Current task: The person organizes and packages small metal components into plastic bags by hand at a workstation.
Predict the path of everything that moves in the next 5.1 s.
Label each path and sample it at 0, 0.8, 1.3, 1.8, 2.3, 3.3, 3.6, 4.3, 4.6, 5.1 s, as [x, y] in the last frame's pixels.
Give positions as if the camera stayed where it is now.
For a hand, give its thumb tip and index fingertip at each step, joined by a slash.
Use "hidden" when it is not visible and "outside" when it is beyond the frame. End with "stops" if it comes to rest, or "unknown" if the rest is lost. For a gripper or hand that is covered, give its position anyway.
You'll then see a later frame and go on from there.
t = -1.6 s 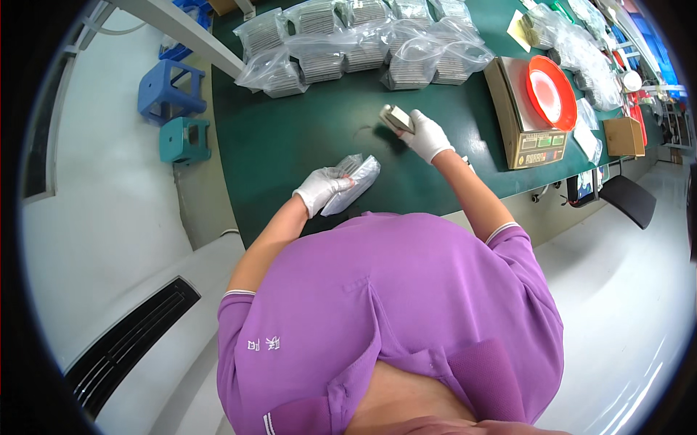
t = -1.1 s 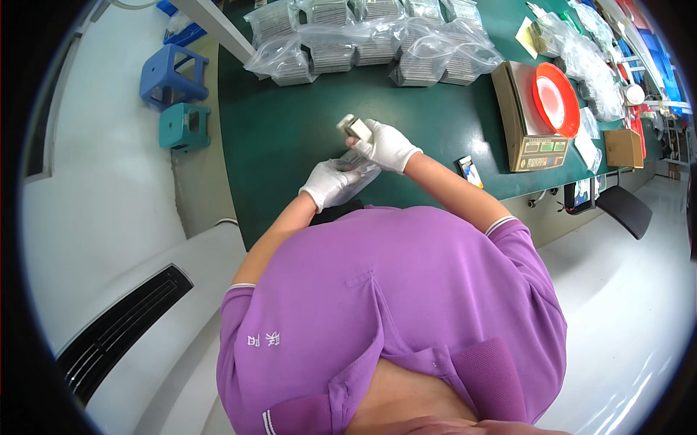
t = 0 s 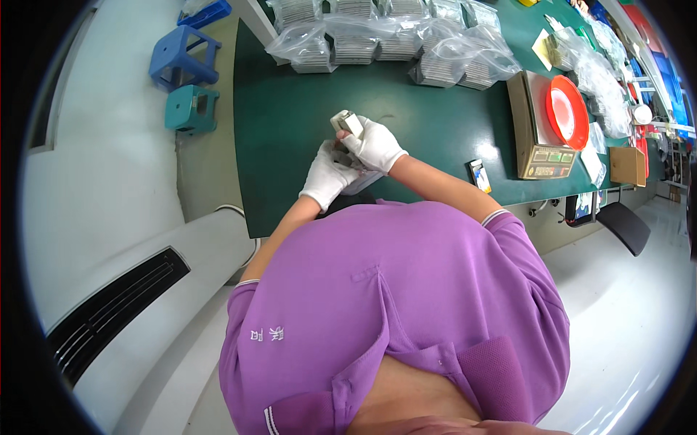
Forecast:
beige stapler: [347, 125] [332, 128] [433, 128] stops
clear plastic bag of metal rods: [357, 172] [354, 174] [361, 165] [390, 109] [448, 2] [438, 9] [440, 11] [445, 4] stops
clear plastic bag of metal rods: [304, 50] [304, 50] [304, 50] [304, 50] [304, 50] [304, 50] [304, 50] [304, 50] [296, 50] [325, 112]
left hand: [358, 173]/[343, 146] [341, 185]/[331, 171] [341, 189]/[334, 185] [395, 132]/[377, 90] [447, 14]/[437, 5] [420, 14]/outside [418, 10]/outside [302, 120]/[301, 122] [308, 148]/[306, 147] [313, 109]/[311, 111]
right hand: [337, 136]/[347, 126] [327, 126]/[338, 128] [379, 157]/[379, 145] [411, 96]/[410, 90] outside [442, 20]/[438, 4] [437, 18]/[438, 3] [377, 45]/[371, 35] [314, 50]/[307, 39] [330, 128]/[318, 120]

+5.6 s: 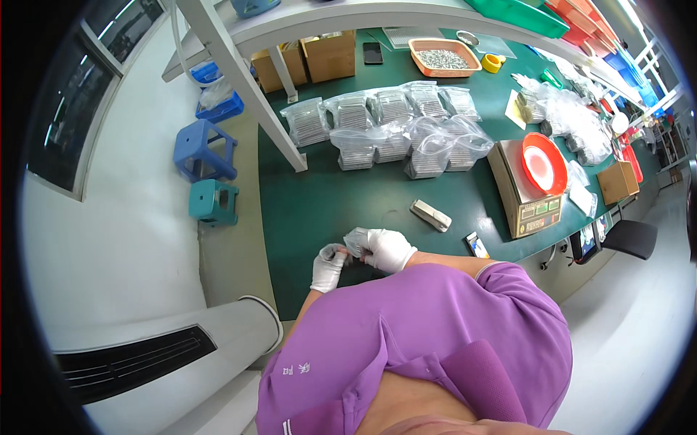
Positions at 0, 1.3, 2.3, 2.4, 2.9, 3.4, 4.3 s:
clear plastic bag of metal rods: [356, 245] [377, 259] [374, 262] [374, 262] [376, 275] stops
left hand: [347, 251]/[343, 246] [372, 276]/[365, 248] [361, 265]/[363, 257] [360, 264]/[362, 256] [365, 290]/[365, 289] [348, 278]/[350, 283] [362, 284]/[357, 283]
right hand: [365, 258]/[363, 251] [382, 259]/[381, 256] [396, 256]/[396, 250] [393, 256]/[392, 250] [397, 279]/[397, 275] [401, 265]/[402, 267] [397, 274]/[397, 270]

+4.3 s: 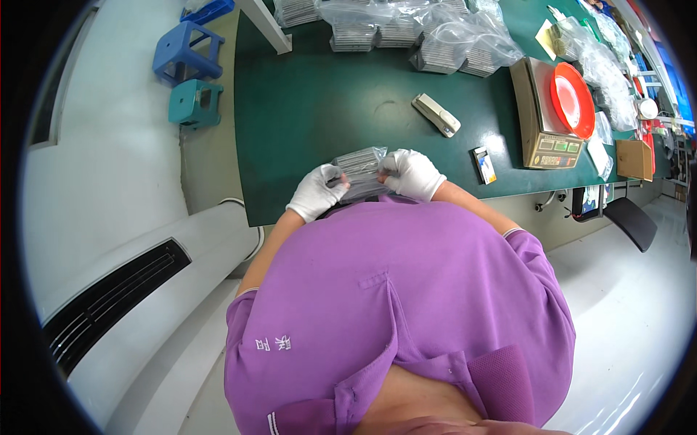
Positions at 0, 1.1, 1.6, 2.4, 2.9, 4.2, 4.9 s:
clear plastic bag of metal rods: [362, 174] [369, 168] [371, 169] [363, 148] [364, 170] [363, 182] [369, 179]
left hand: [345, 184]/[340, 183] [321, 207]/[313, 200] [352, 194]/[347, 191] [319, 161]/[299, 142] [350, 194]/[349, 182] [338, 170]/[338, 176] [377, 180]/[372, 181]
right hand: [388, 177]/[388, 173] [408, 180]/[412, 177] [410, 176]/[412, 168] [398, 135]/[404, 107] [389, 182]/[385, 175] [386, 165]/[386, 167] [394, 185]/[390, 174]

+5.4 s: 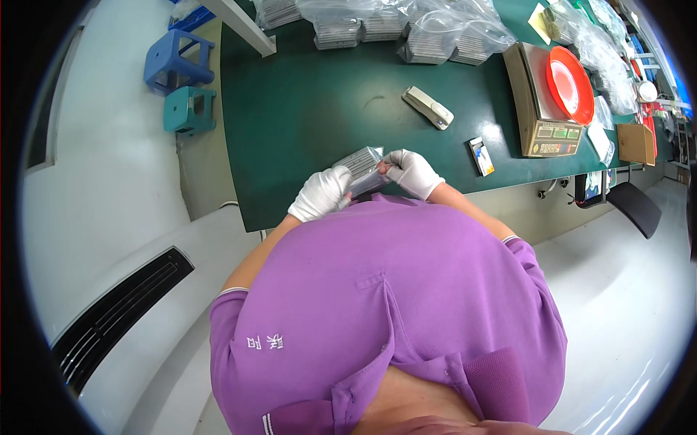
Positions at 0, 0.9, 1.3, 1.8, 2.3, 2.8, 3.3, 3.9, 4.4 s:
beige stapler: [428, 108] [428, 108] [421, 101] [361, 127] [367, 120] [341, 136] [318, 147] [410, 105] [426, 113]
clear plastic bag of metal rods: [362, 172] [367, 166] [367, 166] [361, 171] [364, 164] [356, 176] [357, 170] [363, 166] [358, 155]
left hand: [349, 196]/[349, 181] [369, 183]/[363, 175] [371, 176]/[367, 174] [372, 173]/[368, 168] [366, 182]/[363, 169] [358, 177]/[345, 160] [344, 182]/[328, 169] [353, 193]/[344, 157] [361, 169]/[354, 138]
right hand: [382, 172]/[381, 169] [393, 158]/[393, 157] [417, 111]/[429, 98] [354, 139]/[366, 126] [354, 130]/[362, 124] [332, 145]/[343, 135] [310, 157]/[324, 148] [396, 108]/[406, 98] [376, 153]/[378, 148]

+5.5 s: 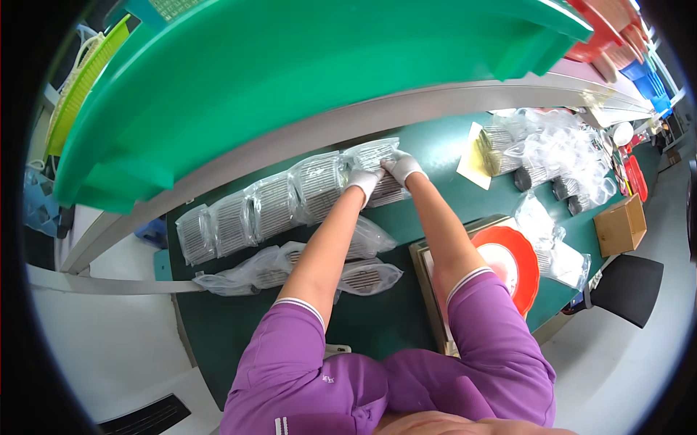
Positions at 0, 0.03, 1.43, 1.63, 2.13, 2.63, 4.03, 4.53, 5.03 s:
clear plastic bag of metal rods: [377, 166] [374, 166] [353, 184] stops
clear plastic bag of metal rods: [231, 281] [231, 281] [238, 275] [243, 301] [270, 368] [261, 370] [260, 378] [275, 370] [284, 382]
left hand: [383, 165]/[375, 159] [384, 168]/[374, 162] [232, 274]/[230, 271] [241, 314]/[241, 314] [259, 375]/[257, 373] [254, 370]/[253, 365] [275, 380]/[258, 368] [252, 381]/[257, 371] [276, 400]/[278, 398]
right hand: [379, 159]/[389, 150] [379, 163]/[389, 152] [239, 282]/[236, 272] [253, 317]/[253, 312] [257, 392]/[255, 389] [255, 377]/[250, 368] [261, 393]/[254, 392] [297, 368]/[292, 360] [309, 392]/[306, 390]

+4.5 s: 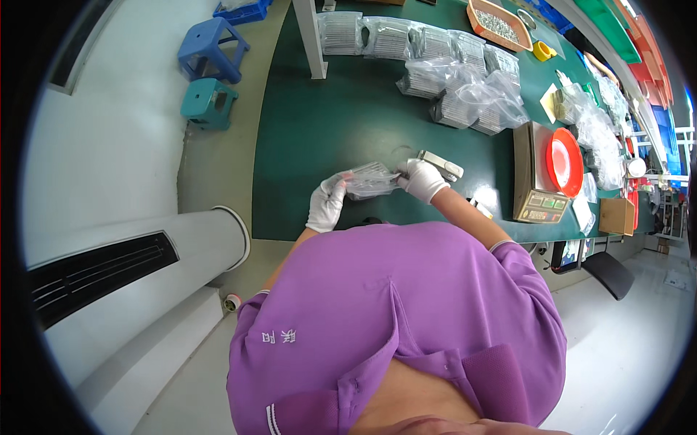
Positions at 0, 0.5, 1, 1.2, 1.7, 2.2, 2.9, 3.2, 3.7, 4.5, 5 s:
clear plastic bag of metal rods: [369, 181] [365, 202] [365, 201] [364, 201] [364, 199] [364, 197] [363, 198] [363, 198] [365, 195] [365, 195] [367, 185]
left hand: [344, 181]/[348, 176] [350, 221]/[348, 222] [335, 199]/[337, 202] [335, 203]/[333, 205] [345, 207]/[341, 206] [351, 207]/[348, 205] [347, 209]/[343, 207] [355, 209]/[351, 207] [360, 206]/[360, 201] [327, 223]/[324, 220] [338, 198]/[331, 191]
right hand: [396, 183]/[393, 174] [394, 218]/[391, 214] [390, 193]/[390, 195] [395, 195]/[395, 194] [389, 200]/[390, 198] [384, 206]/[384, 203] [388, 204]/[388, 199] [384, 207]/[385, 202] [378, 206]/[380, 201] [387, 215]/[392, 206] [399, 191]/[401, 187]

